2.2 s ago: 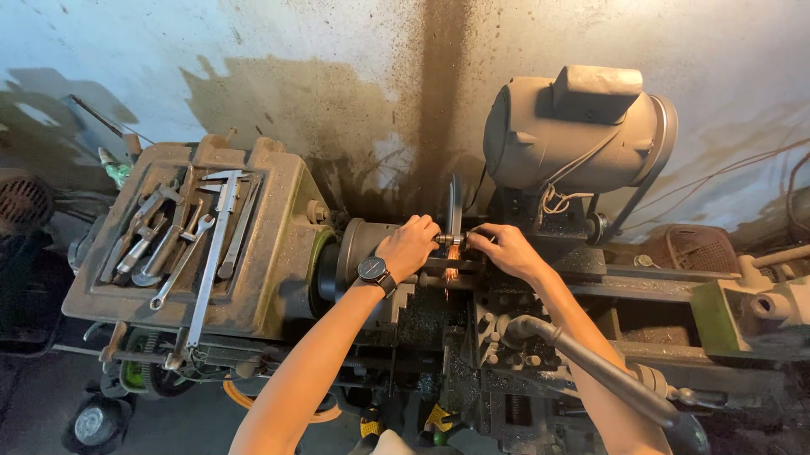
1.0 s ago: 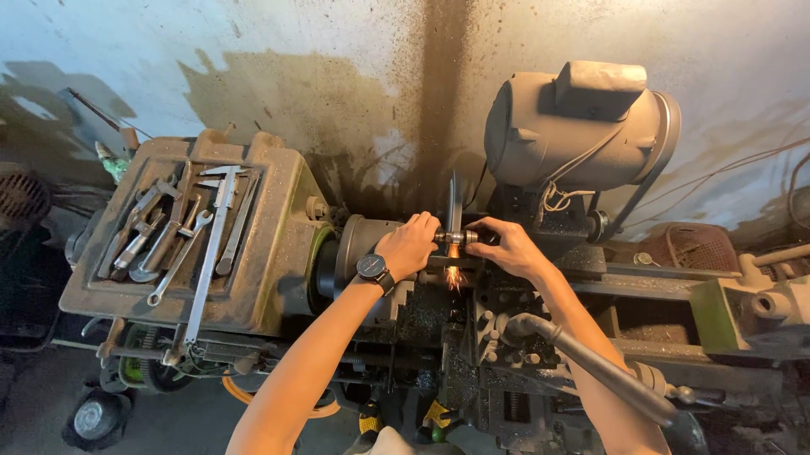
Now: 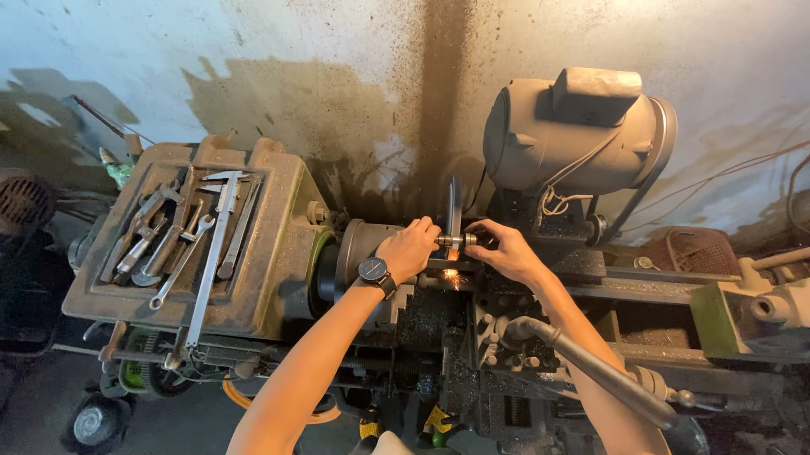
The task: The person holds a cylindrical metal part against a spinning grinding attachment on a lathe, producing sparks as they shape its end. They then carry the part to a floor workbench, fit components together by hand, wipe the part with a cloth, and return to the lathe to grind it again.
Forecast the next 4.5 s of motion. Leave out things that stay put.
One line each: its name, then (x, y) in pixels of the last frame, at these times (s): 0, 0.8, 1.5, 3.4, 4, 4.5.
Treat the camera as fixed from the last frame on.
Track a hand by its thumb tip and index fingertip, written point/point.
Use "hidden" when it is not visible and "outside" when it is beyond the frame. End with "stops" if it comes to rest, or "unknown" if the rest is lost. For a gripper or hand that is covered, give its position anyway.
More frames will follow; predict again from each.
cylindrical metal shaft with bearing: (454, 240) (454, 238) (452, 263) (470, 255) (466, 246) (461, 246)
left hand: (436, 246)/(433, 239) (436, 242)/(431, 242) (427, 268)/(428, 249) (444, 260)/(441, 249) (442, 251)/(438, 243) (443, 250)/(436, 247)
right hand: (467, 250)/(468, 231) (467, 252)/(468, 230) (663, 371)/(656, 360) outside (546, 279)/(544, 268) (476, 268)/(478, 230)

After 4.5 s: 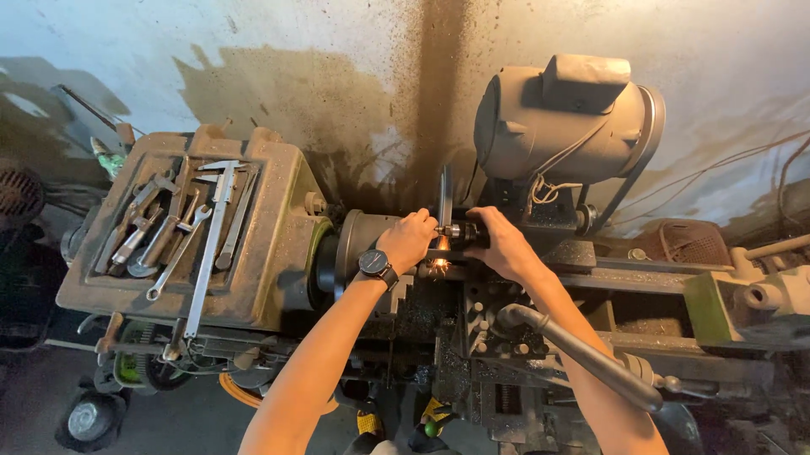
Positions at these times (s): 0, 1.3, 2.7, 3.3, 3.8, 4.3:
right hand: (469, 252)/(471, 213) (464, 243)/(465, 227) (465, 249)/(467, 225) (466, 239)/(465, 230) (465, 244)/(467, 222) (468, 233)/(468, 231)

